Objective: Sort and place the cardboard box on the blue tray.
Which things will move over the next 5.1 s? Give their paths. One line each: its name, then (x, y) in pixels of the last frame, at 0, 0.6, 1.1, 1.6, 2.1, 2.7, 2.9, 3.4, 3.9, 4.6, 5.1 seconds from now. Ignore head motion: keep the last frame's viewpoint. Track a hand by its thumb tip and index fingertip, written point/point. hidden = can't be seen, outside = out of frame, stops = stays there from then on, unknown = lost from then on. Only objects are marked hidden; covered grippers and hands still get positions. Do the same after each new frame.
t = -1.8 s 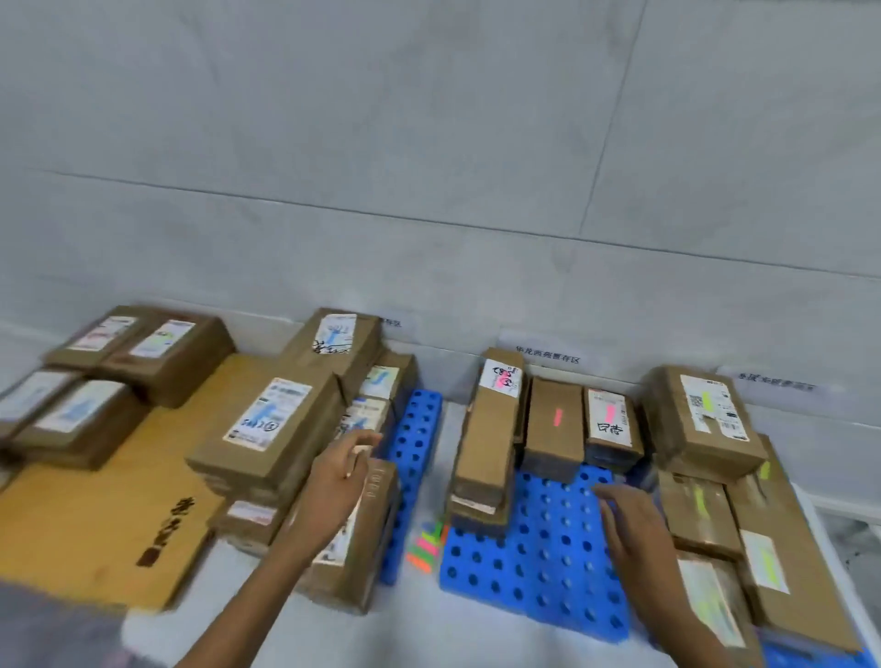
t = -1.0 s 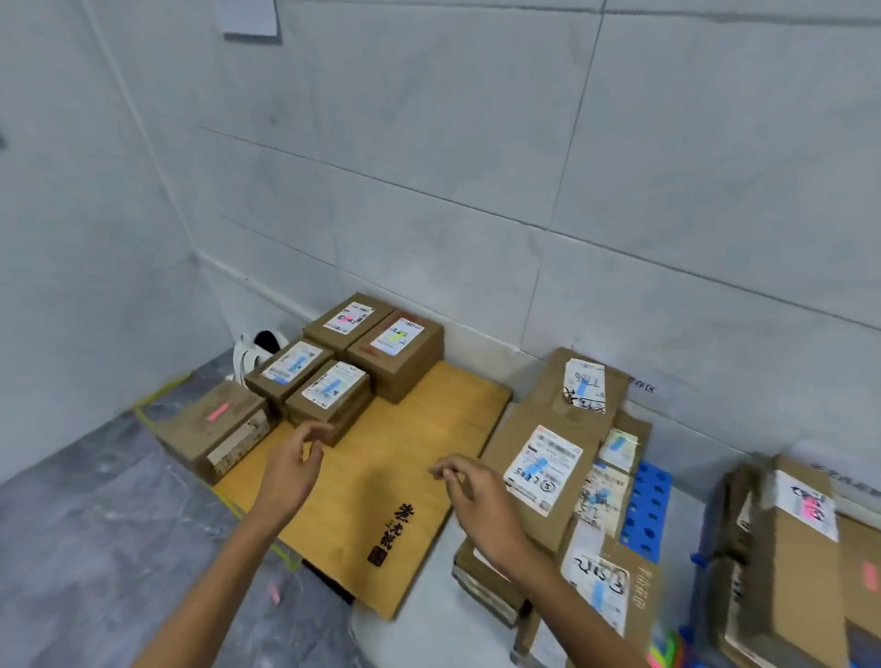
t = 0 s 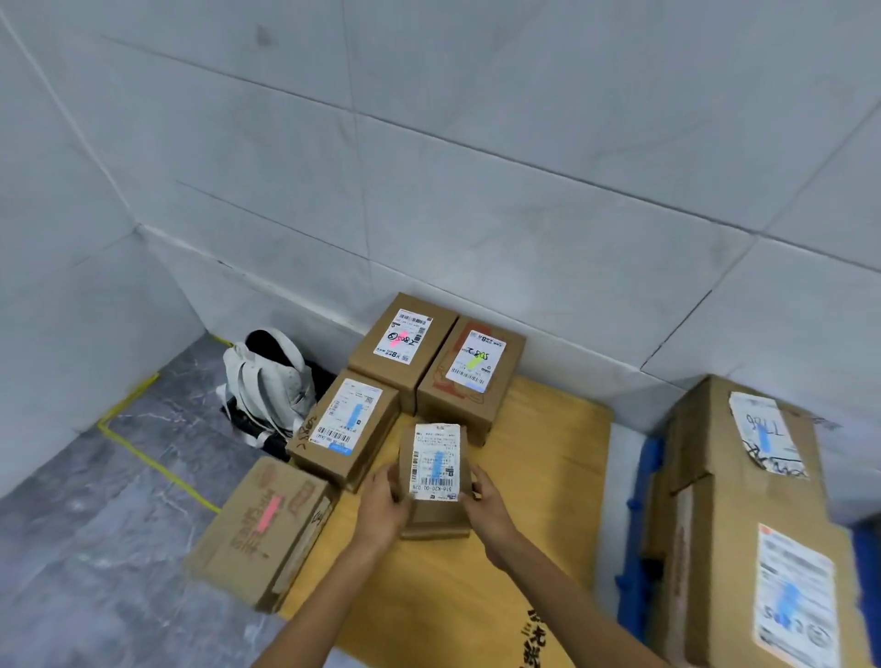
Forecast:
small cardboard box with blue-marked label: (435, 475) (845, 400) outside (864, 487) stops
red-printed cardboard box with green-marked label: (472, 375) (472, 375) (472, 375) (472, 375) (472, 375) (485, 386) (489, 399) (675, 373) outside outside outside
left hand: (417, 495)/(410, 471) (858, 449)/(856, 397) outside (836, 491)/(828, 468) (562, 417)/(561, 397) (465, 394)/(451, 380) (472, 396)/(455, 383) (684, 415)/(675, 363) outside outside outside
right hand: (454, 490)/(465, 460) outside outside outside (745, 443)/(721, 423) (514, 408)/(531, 386) (518, 418)/(529, 398) (784, 466)/(810, 408) outside outside outside

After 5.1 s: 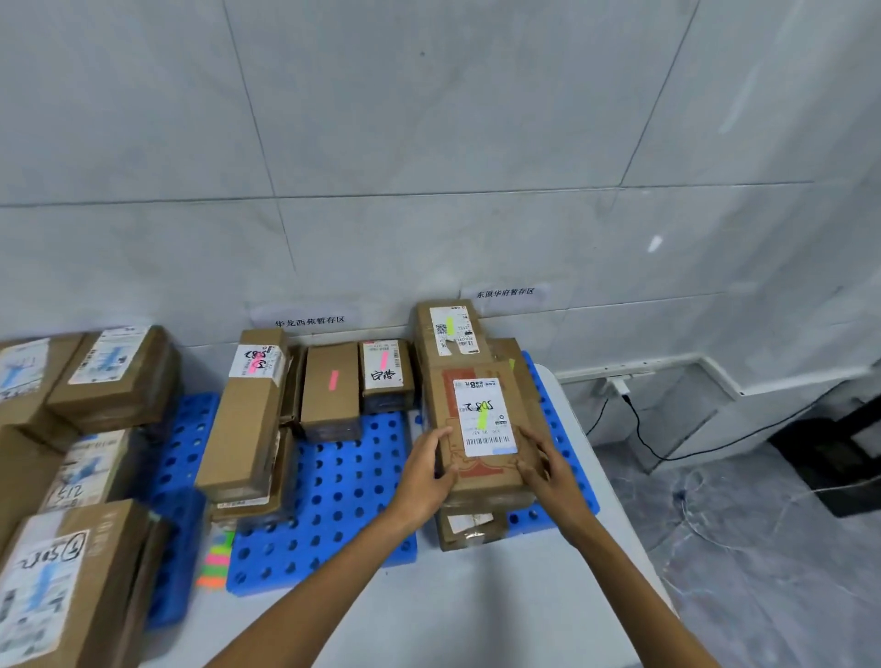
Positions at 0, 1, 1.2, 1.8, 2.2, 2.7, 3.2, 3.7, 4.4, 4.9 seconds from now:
printed cardboard box with pink sticker: outside outside outside outside outside outside outside (62, 448) (323, 484) (329, 461)
left hand: (458, 465)/(454, 429) outside outside outside outside outside outside outside (292, 520)/(304, 493) (305, 508)/(314, 480)
right hand: (511, 458)/(517, 428) outside outside outside outside outside outside (31, 514)/(25, 453) (322, 543)/(338, 472) (337, 513)/(343, 450)

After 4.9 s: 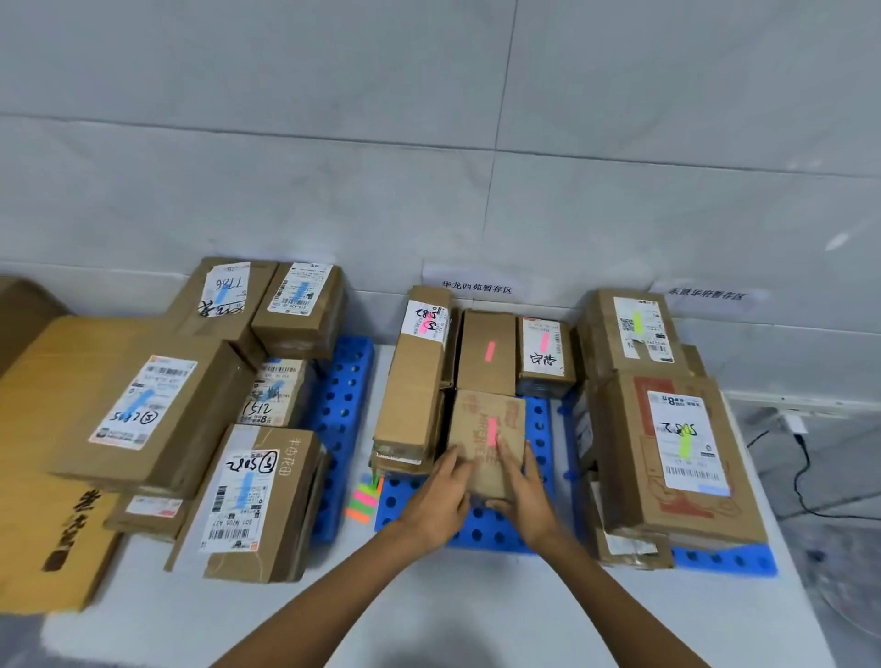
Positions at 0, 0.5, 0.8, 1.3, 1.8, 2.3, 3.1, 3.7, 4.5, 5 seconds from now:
small cardboard box with blue-marked, blue-edged label: outside outside outside outside outside outside (122, 300) (256, 390) (241, 376) (241, 376)
cardboard box with pink-marked label: (21, 317) (21, 317) (21, 317) (21, 317) (21, 317) (21, 317) (21, 317) (21, 317) (21, 317) (7, 338)
left hand: (466, 487)/(474, 460) (345, 437)/(371, 429) (23, 440)/(44, 429) outside outside outside outside (182, 404)/(198, 390) outside outside
right hand: (488, 496)/(501, 434) (446, 415)/(451, 394) (119, 439)/(147, 425) outside outside outside (69, 356)/(71, 309) (226, 449)/(250, 389) outside outside

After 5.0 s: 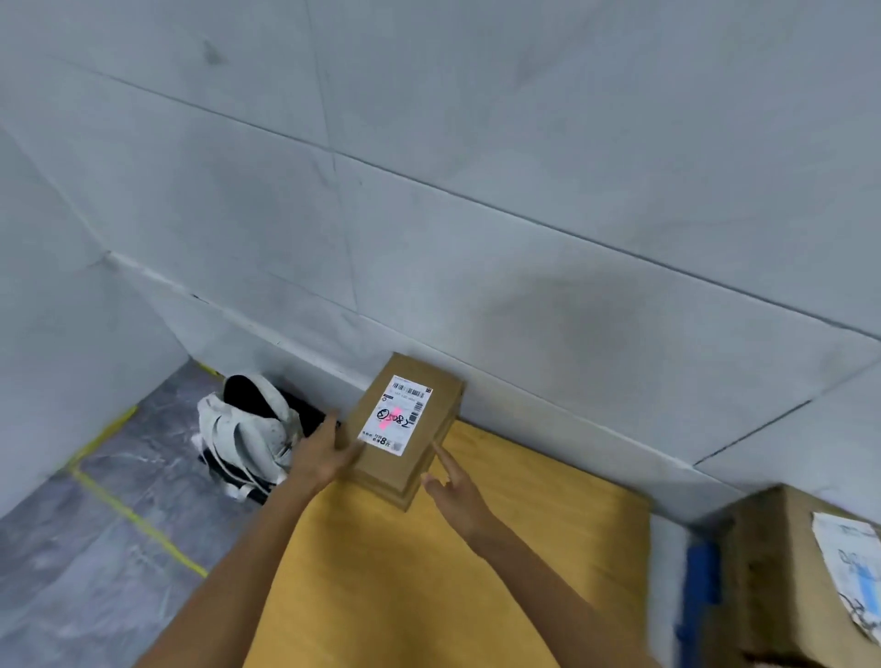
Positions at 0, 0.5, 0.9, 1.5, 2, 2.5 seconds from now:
cardboard box with pink-marked label: (399, 426) (420, 453) (712, 517) outside outside outside
left hand: (372, 443)/(342, 414) (411, 465)/(370, 431) outside/(723, 570) unknown
right hand: (423, 474)/(430, 440) (449, 509)/(444, 472) outside unknown

